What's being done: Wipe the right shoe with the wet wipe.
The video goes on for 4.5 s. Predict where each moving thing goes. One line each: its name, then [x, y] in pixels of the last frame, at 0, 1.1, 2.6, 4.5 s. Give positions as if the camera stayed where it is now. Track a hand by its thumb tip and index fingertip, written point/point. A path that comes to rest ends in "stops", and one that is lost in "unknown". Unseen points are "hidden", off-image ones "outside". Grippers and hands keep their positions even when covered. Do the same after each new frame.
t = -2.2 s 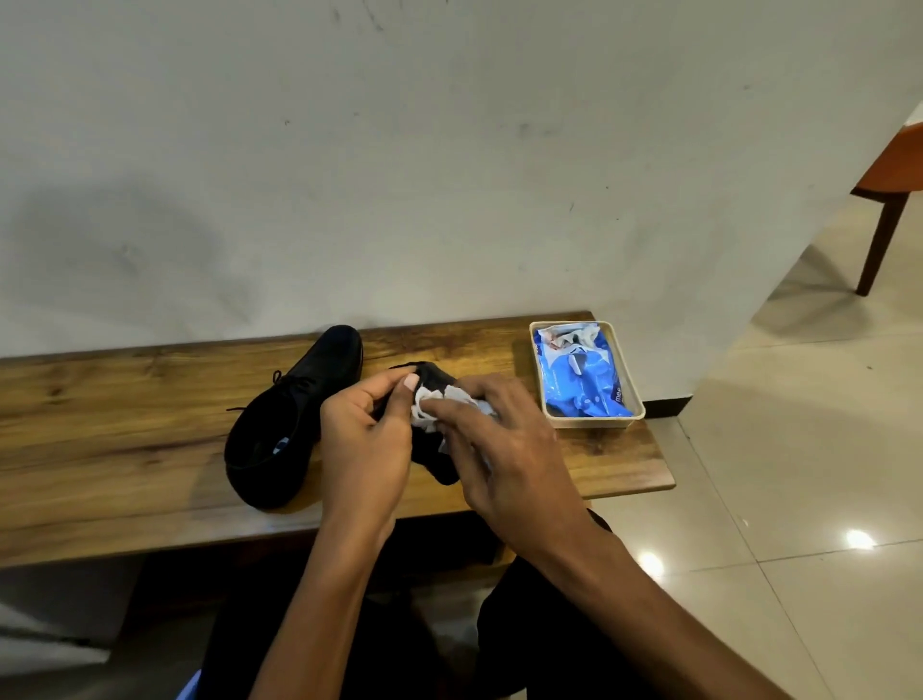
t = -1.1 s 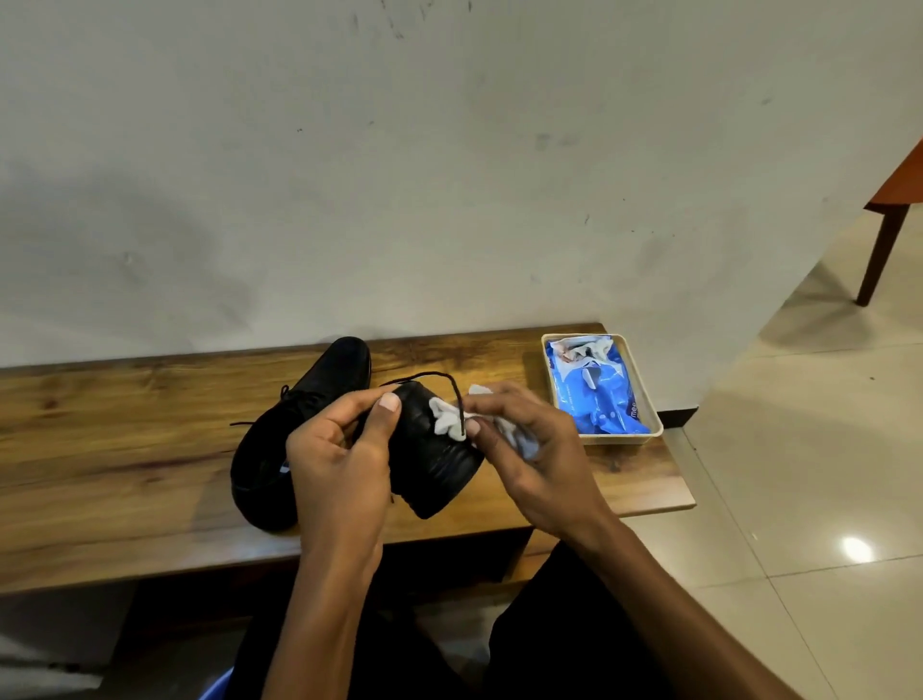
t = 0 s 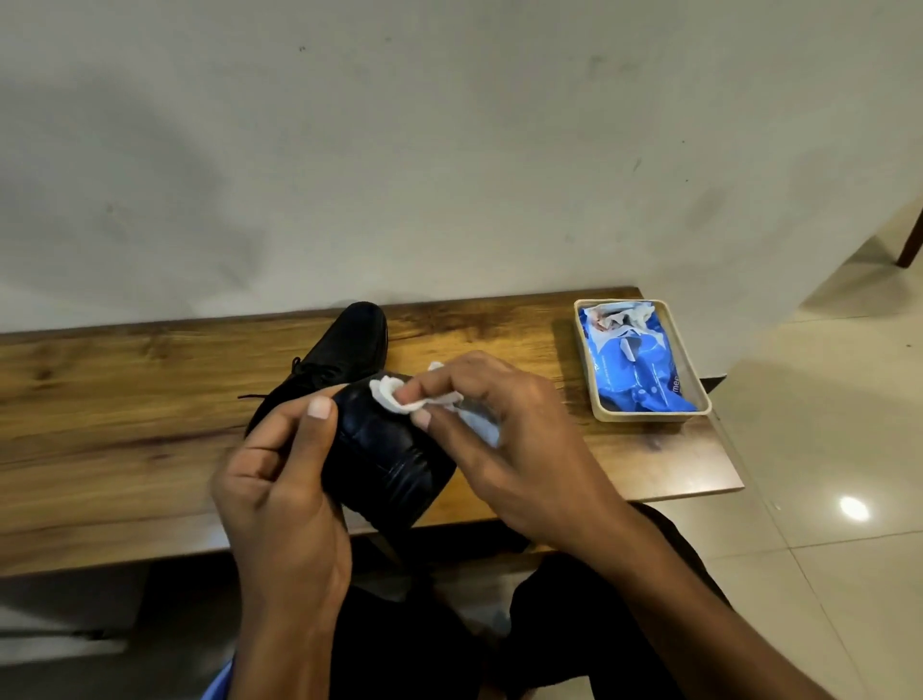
black leather dress shoe: [384, 455] [465, 477] [409, 419] [403, 416]
white wet wipe: [418, 395] [508, 450] [429, 313] [517, 443]
left hand: [326, 400]/[349, 395] [456, 396]/[489, 392] [341, 362]/[327, 323] [277, 438]/[305, 415]
right hand: [421, 411]/[400, 392] [488, 468]/[472, 442] [440, 325]/[423, 290] [506, 440]/[495, 432]

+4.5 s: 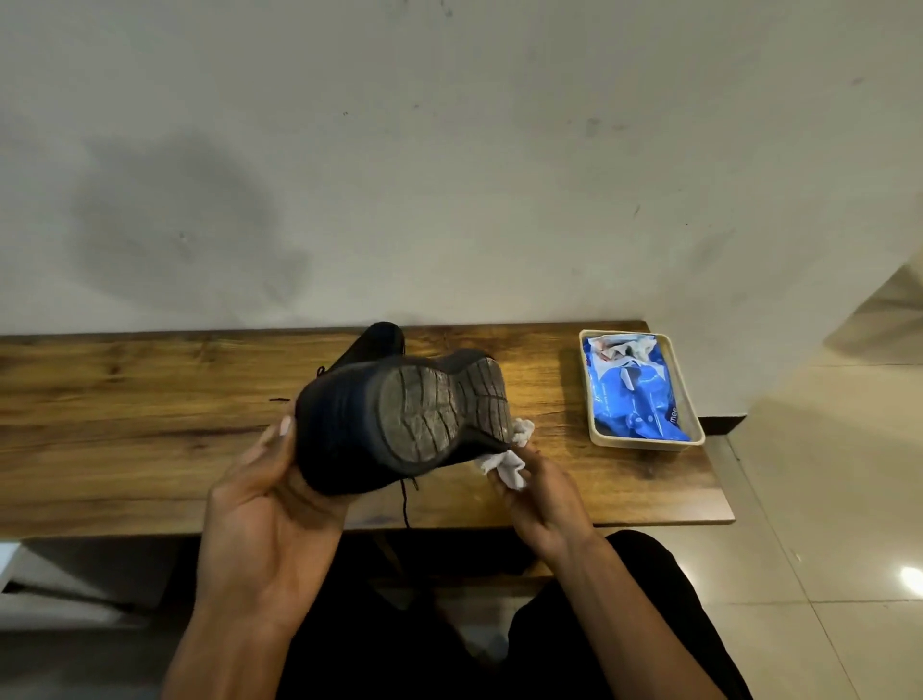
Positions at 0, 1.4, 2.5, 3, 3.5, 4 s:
black leather dress shoe: [401, 419] [441, 415] [443, 419] [410, 422] [441, 427] [483, 416]
black leather dress shoe: [366, 351] [366, 351] [366, 351] [366, 351] [299, 418] [360, 423]
white wet wipe: [508, 456] [496, 423] [427, 370] [467, 437] [449, 531] [492, 515]
left hand: [292, 420]/[314, 402] [485, 468]/[456, 507] [485, 477]/[469, 489] [386, 433]/[378, 425] [334, 473]/[327, 460] [407, 484]/[392, 477]
right hand: [498, 453]/[488, 444] [490, 420]/[485, 408] [442, 359]/[423, 361] [463, 434]/[445, 428] [460, 517]/[439, 515] [502, 506]/[478, 503]

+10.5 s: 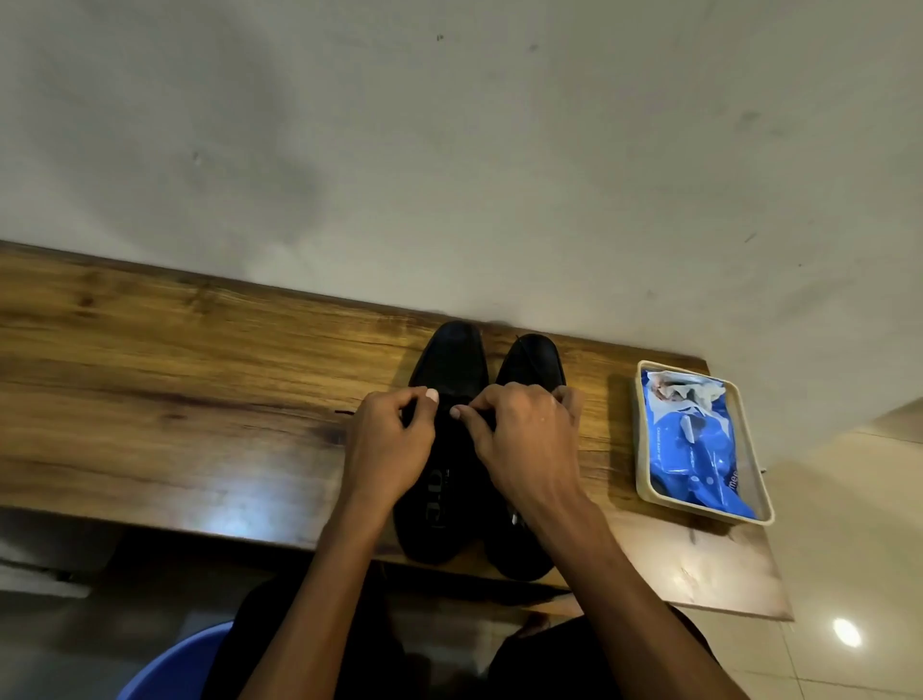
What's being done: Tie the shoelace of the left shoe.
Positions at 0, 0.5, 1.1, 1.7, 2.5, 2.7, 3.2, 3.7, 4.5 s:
black shoelace: [446, 406] [451, 400] [452, 406] [474, 348] [456, 375] [460, 367] [457, 381] [455, 392] [450, 394]
left hand: [430, 387]/[431, 390] [431, 400]/[453, 388] [425, 390]/[427, 396] [481, 365]/[482, 371] [468, 342]/[476, 309] [476, 328]/[484, 319] [467, 329]/[464, 306] [456, 394]/[459, 390] [444, 382]/[451, 399]
right hand: [455, 397]/[473, 397] [469, 416]/[460, 392] [531, 349]/[521, 336] [473, 272]/[450, 260] [468, 375]/[467, 374] [469, 374]/[468, 364] [462, 370]/[454, 390] [459, 372]/[466, 358] [456, 393]/[454, 370]

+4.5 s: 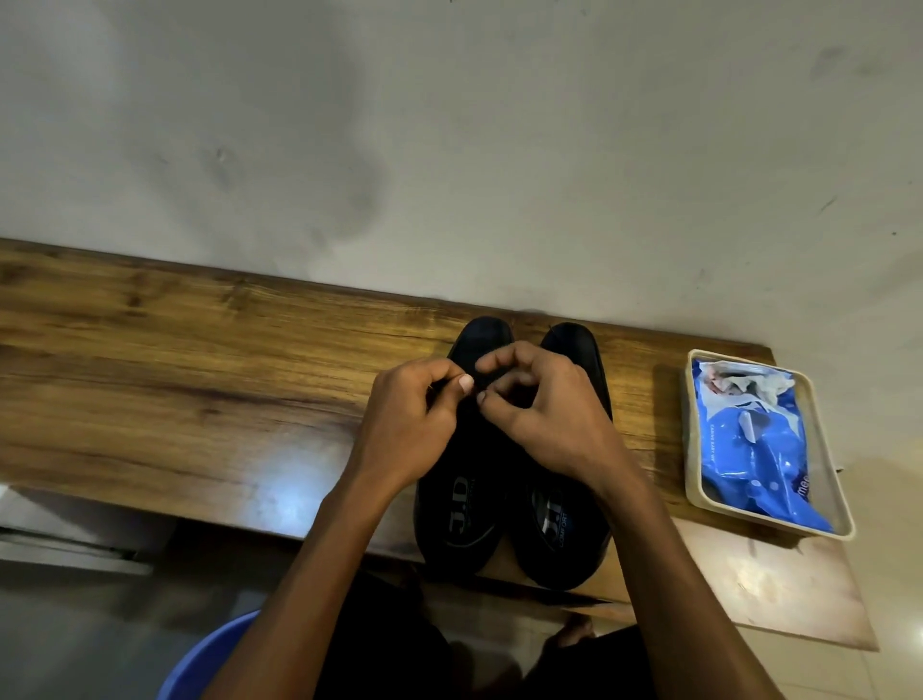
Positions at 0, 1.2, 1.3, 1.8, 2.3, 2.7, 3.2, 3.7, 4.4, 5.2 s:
black shoelace: [473, 390] [489, 385] [489, 389] [481, 408] [469, 406] [471, 403] [455, 394] [456, 388] [441, 383] [454, 387]
left hand: [466, 378]/[474, 396] [456, 375]/[466, 385] [448, 378]/[456, 386] [418, 398]/[420, 399] [457, 388]/[424, 433] [437, 396]/[431, 428] [393, 375]/[397, 378] [407, 361]/[392, 342] [396, 347]/[383, 328] [455, 395]/[460, 364]
right hand: [479, 389]/[477, 365] [563, 316]/[542, 333] [562, 323]/[548, 346] [548, 348]/[552, 359] [475, 385]/[524, 414] [505, 367]/[512, 381] [495, 364]/[498, 372] [490, 351]/[503, 341] [461, 380]/[457, 372] [457, 381]/[454, 387]

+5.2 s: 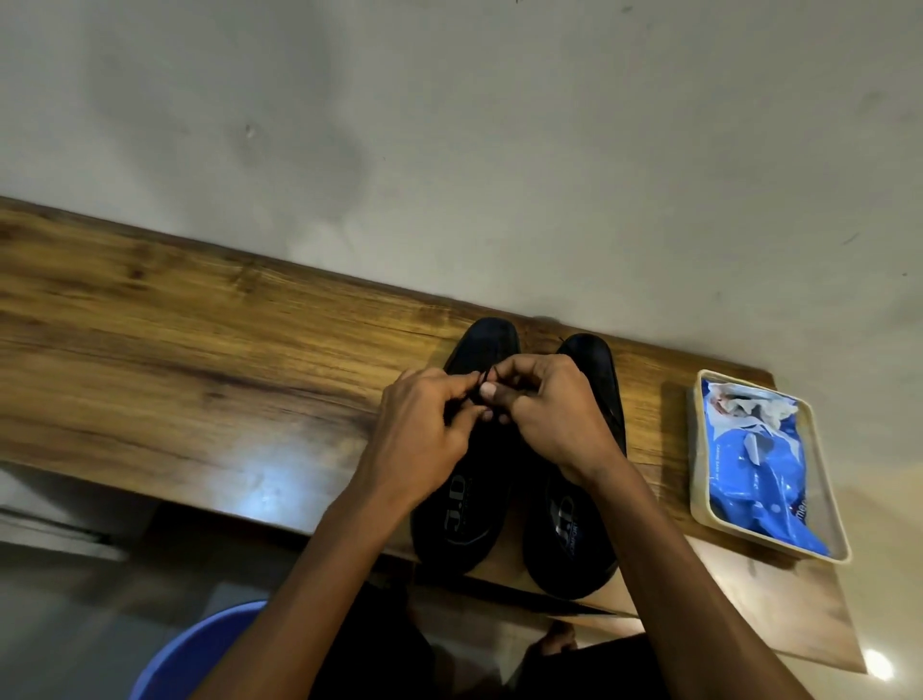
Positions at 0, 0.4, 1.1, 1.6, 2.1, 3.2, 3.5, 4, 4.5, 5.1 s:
black shoelace: [479, 390] [478, 394] [482, 394] [487, 397] [488, 398] [480, 407] [481, 410] [480, 410] [459, 398] [472, 403]
left hand: [480, 398]/[486, 367] [469, 402]/[473, 389] [484, 396]/[484, 395] [482, 394]/[484, 394] [482, 395]/[479, 396] [448, 389]/[444, 397] [445, 391]/[442, 399] [442, 390]/[439, 399] [444, 382]/[442, 390] [443, 381]/[442, 387]
right hand: [482, 384]/[479, 389] [485, 383]/[483, 385] [484, 381]/[481, 371] [487, 393]/[488, 408] [490, 396]/[496, 401] [515, 418]/[520, 421] [541, 466]/[543, 444] [542, 455]/[528, 425] [460, 396]/[474, 395] [497, 424]/[503, 393]

